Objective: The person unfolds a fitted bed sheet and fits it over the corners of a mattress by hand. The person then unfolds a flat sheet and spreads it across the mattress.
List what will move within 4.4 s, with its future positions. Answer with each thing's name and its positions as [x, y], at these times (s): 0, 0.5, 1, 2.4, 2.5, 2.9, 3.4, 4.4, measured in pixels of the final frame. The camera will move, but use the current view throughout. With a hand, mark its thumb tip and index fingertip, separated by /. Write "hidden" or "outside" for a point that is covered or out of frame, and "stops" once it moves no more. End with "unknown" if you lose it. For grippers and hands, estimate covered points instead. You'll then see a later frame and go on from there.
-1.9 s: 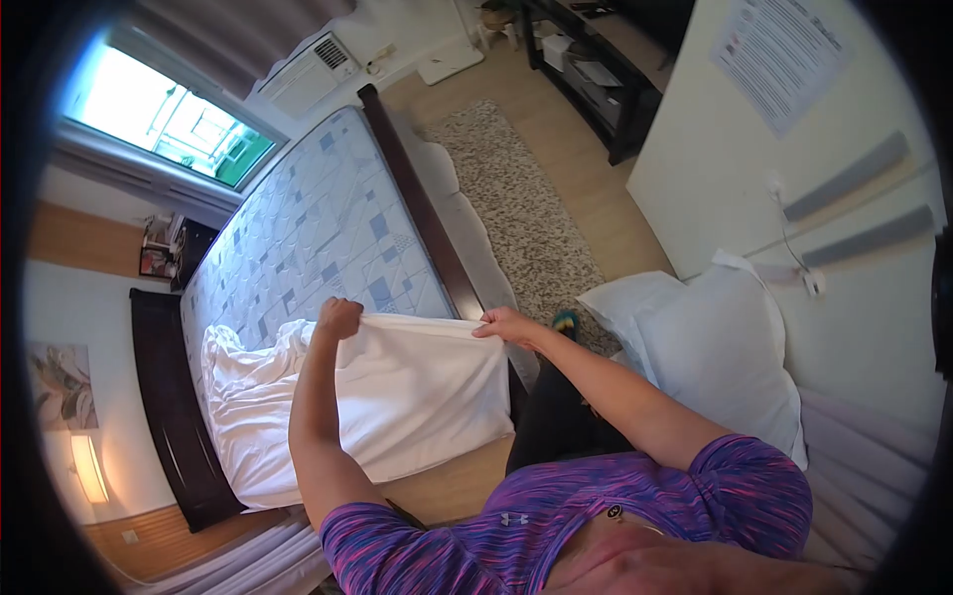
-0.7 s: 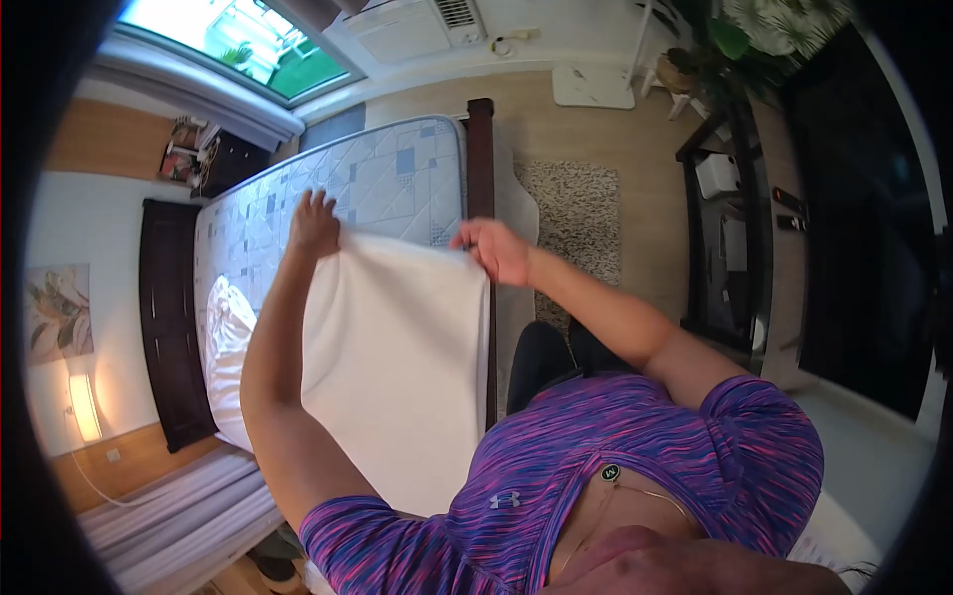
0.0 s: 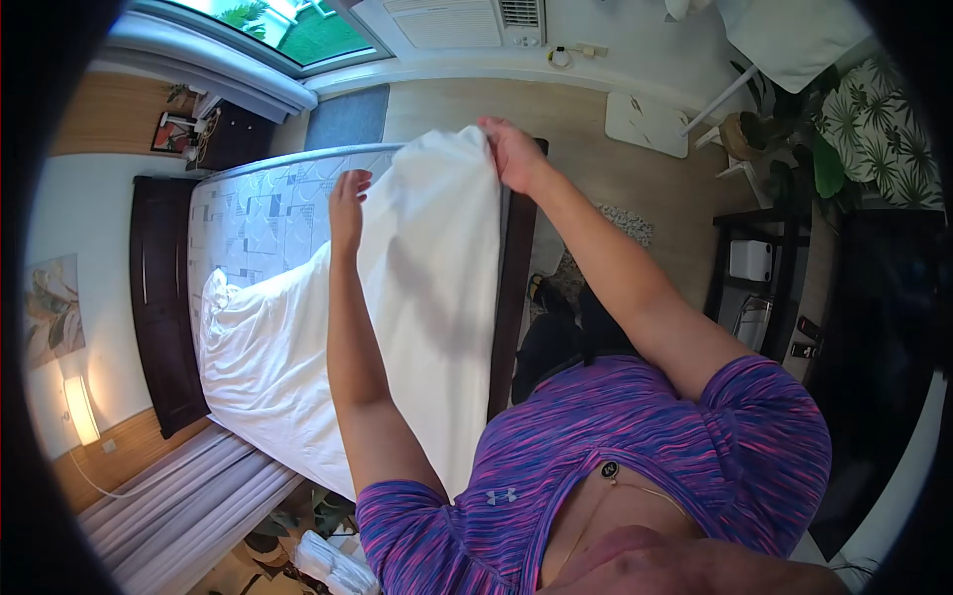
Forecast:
white fitted sheet: [390, 320] [365, 254] [386, 220] [426, 204] [426, 205] [370, 214] [333, 210] [250, 241]
left hand: [354, 170]/[368, 172] [425, 194]/[425, 207] [460, 146]/[462, 142] [469, 139]/[463, 148] [468, 138]/[462, 147] [447, 127]/[439, 140] [371, 129]/[351, 146] [307, 129]/[305, 127]
right hand: [479, 123]/[467, 124] [487, 144]/[484, 147] [510, 144]/[515, 145] [486, 147]/[481, 149] [483, 148]/[477, 149] [465, 138]/[467, 138] [437, 111]/[439, 116] [322, 116]/[326, 122]

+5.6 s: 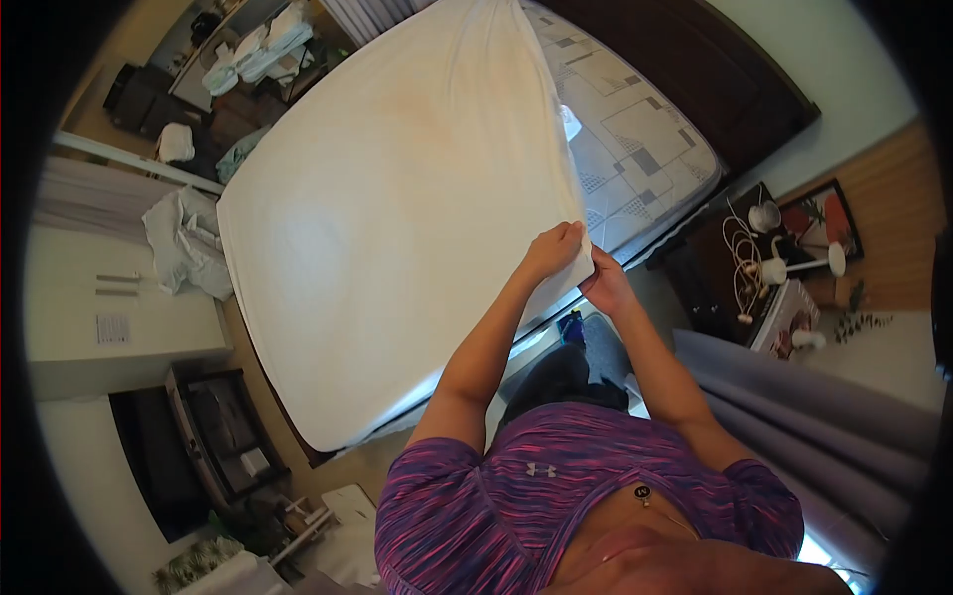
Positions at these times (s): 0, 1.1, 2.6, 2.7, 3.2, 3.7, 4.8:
white fitted sheet: [399, 223] [441, 195] [406, 218] [413, 222] [418, 222] [439, 194] [578, 127]
left hand: [576, 221]/[572, 235] [659, 258]/[652, 257] [495, 281]/[477, 272] [515, 290]/[498, 281] [567, 340]/[558, 327] [542, 286]/[543, 284] [679, 243]/[679, 232]
right hand: [594, 240]/[575, 235] [654, 243]/[647, 251] [658, 183]/[668, 183] [659, 184]/[669, 184] [660, 182]/[671, 182] [666, 168]/[669, 173] [716, 166]/[716, 170]

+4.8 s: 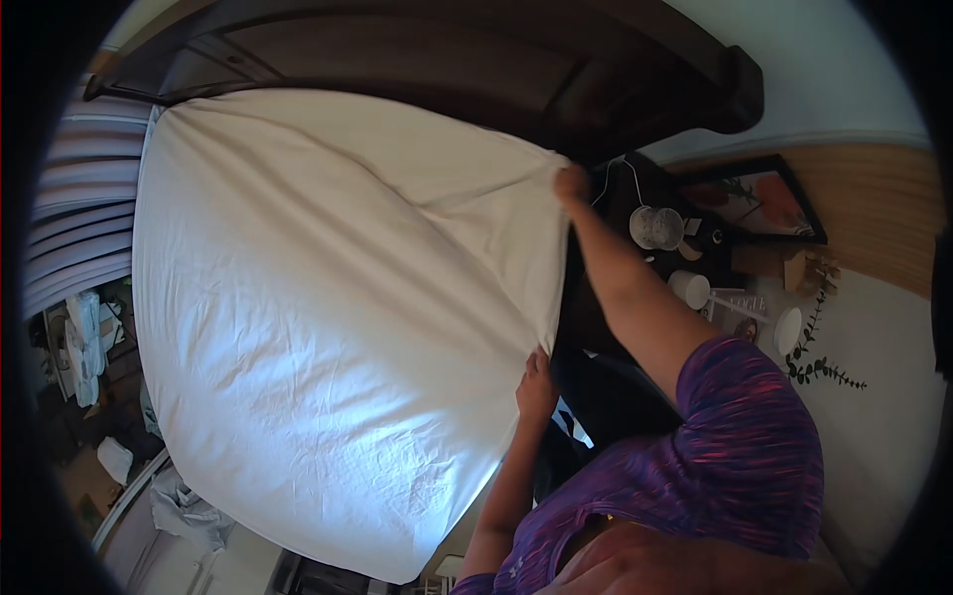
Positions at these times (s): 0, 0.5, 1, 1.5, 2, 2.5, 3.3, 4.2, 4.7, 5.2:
white fitted sheet: [343, 312] [356, 281] [365, 308] [364, 306] [384, 268] [369, 296] [364, 341] [380, 356] [351, 397] [331, 323]
blue patterned mattress: [343, 312] [343, 312] [361, 308] [369, 305] [383, 269] [369, 296] [364, 341] [380, 356] [336, 316] [336, 316]
left hand: [546, 374]/[541, 353] [532, 352]/[536, 348] [503, 355]/[509, 340] [511, 348]/[516, 328] [519, 330]/[527, 307] [514, 324]/[518, 303] [509, 444]/[502, 433] [494, 362]/[497, 352] [469, 442]/[471, 441] [485, 520]/[480, 517]
right hand: [551, 166]/[553, 169] [561, 163]/[556, 163] [584, 153]/[576, 156] [594, 140]/[583, 142] [609, 148]/[600, 153] [538, 213]/[522, 223] [558, 220]/[539, 233] [530, 240]/[530, 251] [501, 346]/[512, 339] [467, 405]/[475, 397]

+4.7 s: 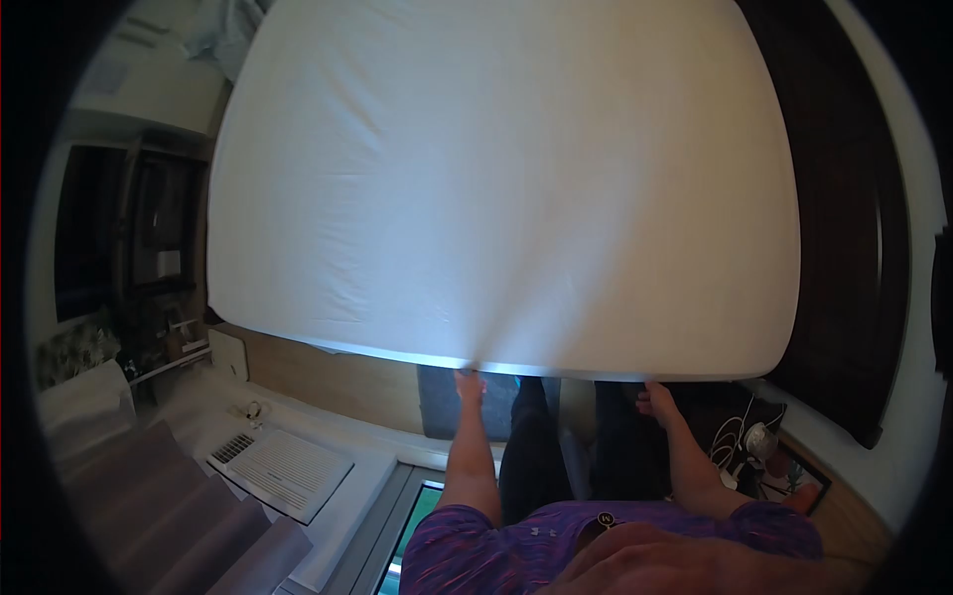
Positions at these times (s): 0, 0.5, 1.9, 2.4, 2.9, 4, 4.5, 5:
white fitted sheet: [506, 193] [486, 150] [486, 150] [486, 150] [486, 150] [486, 150] [486, 150] [384, 109]
left hand: [476, 363]/[471, 363] [383, 428]/[378, 417] [165, 399]/[169, 391] [141, 370]/[147, 363] [121, 318]/[127, 310] [165, 92]/[172, 88] [245, 9]/[250, 11] [284, 18]/[282, 25]
right hand: [651, 375]/[646, 380] [629, 370]/[627, 373] [314, 345]/[324, 342] [163, 306]/[172, 300] [208, 315]/[215, 323] [205, 143]/[209, 150] [228, 100]/[229, 108] [246, 90]/[247, 90]

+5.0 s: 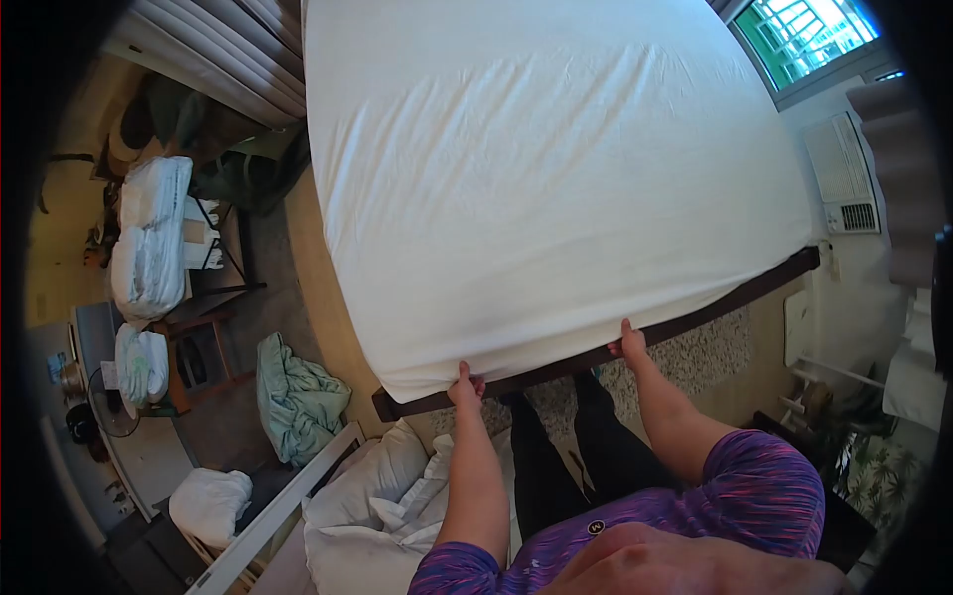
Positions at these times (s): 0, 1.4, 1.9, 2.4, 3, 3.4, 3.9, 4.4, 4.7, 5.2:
white fitted sheet: [551, 186] [532, 198] [537, 200] [539, 203] [551, 189] [556, 154] [556, 154] [556, 154] [451, 248] [430, 231]
left hand: [462, 359]/[470, 369] [477, 365]/[468, 363] [598, 363]/[598, 343] [628, 327]/[606, 321] [587, 326]/[570, 297] [581, 388]/[576, 375] [468, 462]/[461, 451] [405, 504]/[400, 495] [427, 498]/[423, 489] [402, 471]/[401, 464]
right hand: [625, 315]/[616, 328] [586, 331]/[596, 322] [661, 315]/[670, 307] [659, 310]/[660, 295] [719, 284]/[722, 272] [660, 324]/[657, 294] [638, 340]/[645, 334] [405, 411]/[412, 404] [411, 391]/[416, 386] [386, 375]/[401, 367]

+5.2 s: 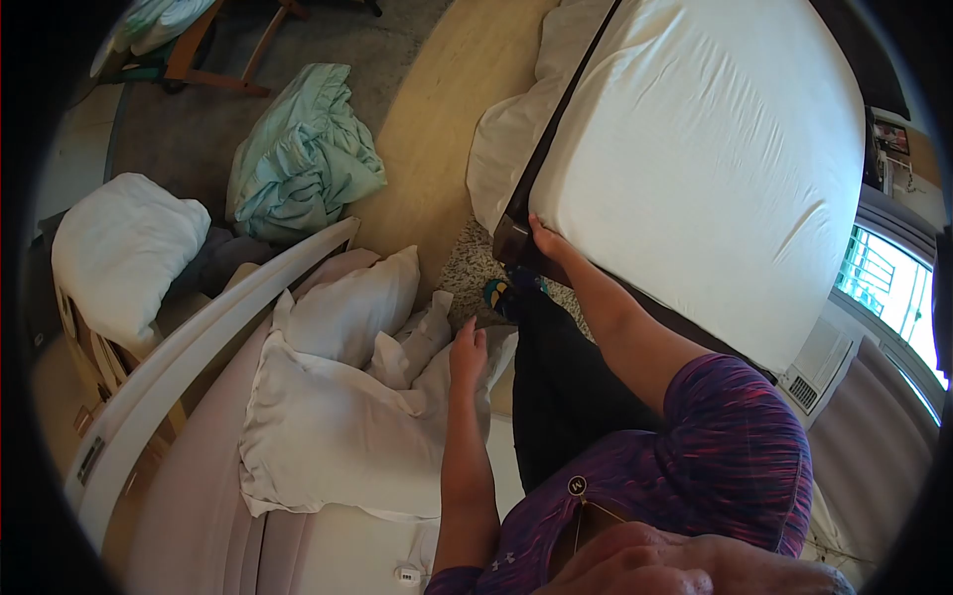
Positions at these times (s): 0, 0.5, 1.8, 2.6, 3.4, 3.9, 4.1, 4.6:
white fitted sheet: [715, 171] [740, 93] stops
folded white flat sheet: [128, 256] [128, 256] [128, 256] [112, 259] hidden hidden [838, 102] [716, 84]
right hand: [532, 213]/[536, 215] [548, 185]/[544, 175] [565, 171]/[573, 176] outside unknown

